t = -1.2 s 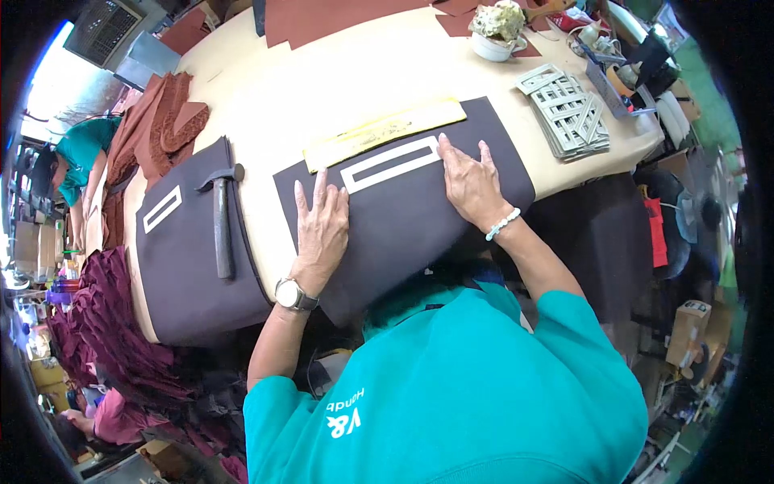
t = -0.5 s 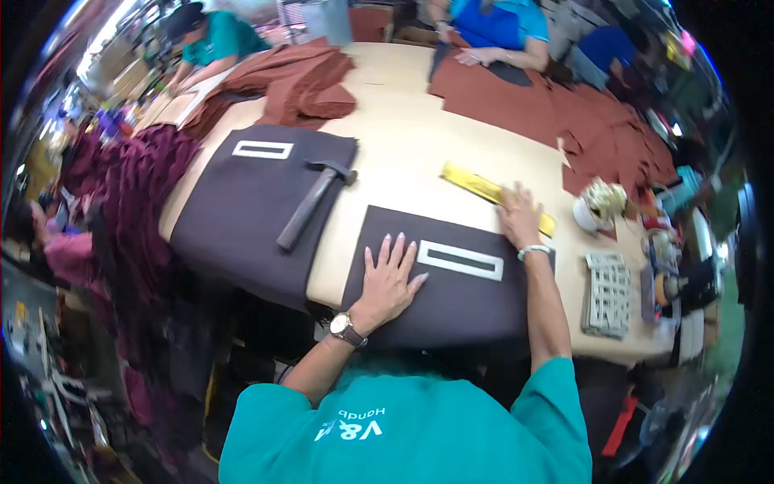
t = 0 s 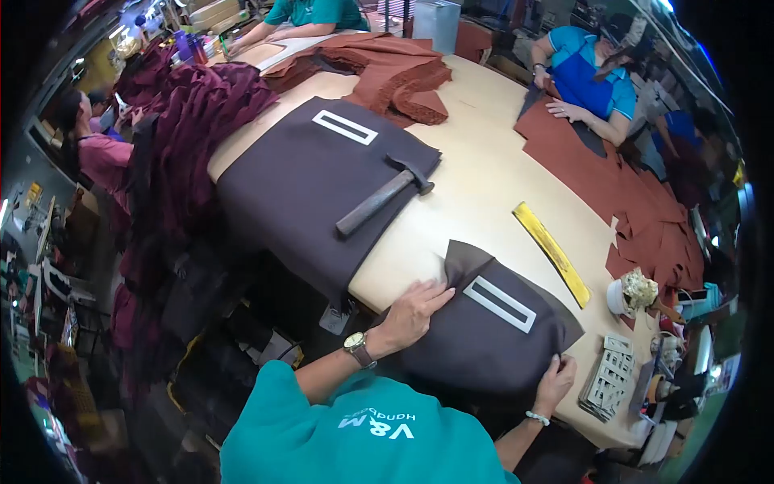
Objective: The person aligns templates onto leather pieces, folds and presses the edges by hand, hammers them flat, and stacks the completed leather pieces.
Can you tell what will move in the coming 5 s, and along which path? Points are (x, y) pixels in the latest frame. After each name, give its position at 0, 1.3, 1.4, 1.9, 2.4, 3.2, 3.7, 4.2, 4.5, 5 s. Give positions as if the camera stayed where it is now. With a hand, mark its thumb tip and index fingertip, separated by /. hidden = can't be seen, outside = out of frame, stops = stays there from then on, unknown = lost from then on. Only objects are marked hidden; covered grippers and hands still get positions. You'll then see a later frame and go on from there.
dark leather piece with white rectangular frame: (490, 333) (314, 193) (320, 195) (320, 189) (321, 189) (325, 186) (328, 180) stops
claw hammer: (381, 197) hidden hidden hidden hidden hidden (426, 218) (365, 189) (377, 193) (377, 193)
left hand: (431, 304)/(448, 289) (333, 137)/(310, 125) (329, 141)/(306, 131) (309, 176)/(288, 156) (317, 150)/(297, 134) (371, 131)/(347, 114) (379, 137)/(349, 114) (373, 134)/(352, 114) (374, 136)/(353, 117) (349, 128)/(351, 112)
right hand: (559, 357)/(561, 362) (404, 166)/(413, 151) (404, 167)/(413, 151) (401, 170)/(409, 157) (397, 171)/(408, 158) (407, 170)/(419, 150) (461, 191)/(474, 164) (402, 163)/(412, 135) (413, 186)/(434, 154) outside

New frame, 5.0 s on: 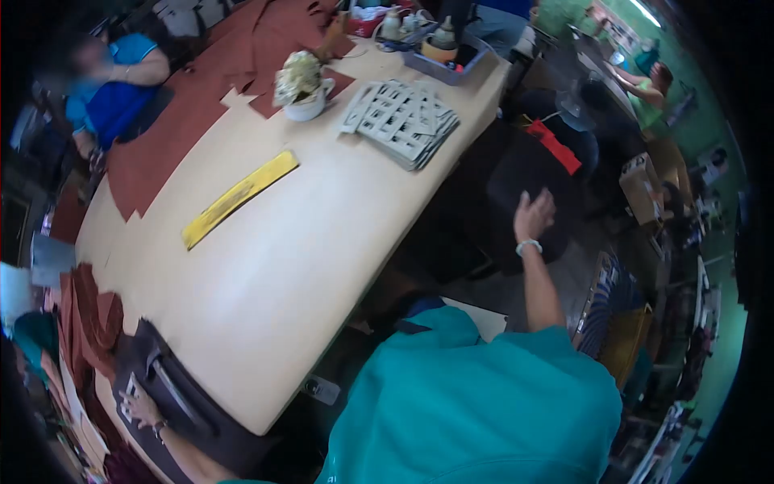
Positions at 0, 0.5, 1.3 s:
plain dark leather piece: (526, 194) (524, 201) (195, 197)
left hand: (136, 389)/(122, 385) (154, 333)/(123, 332) (116, 244)/(119, 231)
right hand: (522, 196)/(542, 189) (547, 218)/(554, 220) outside

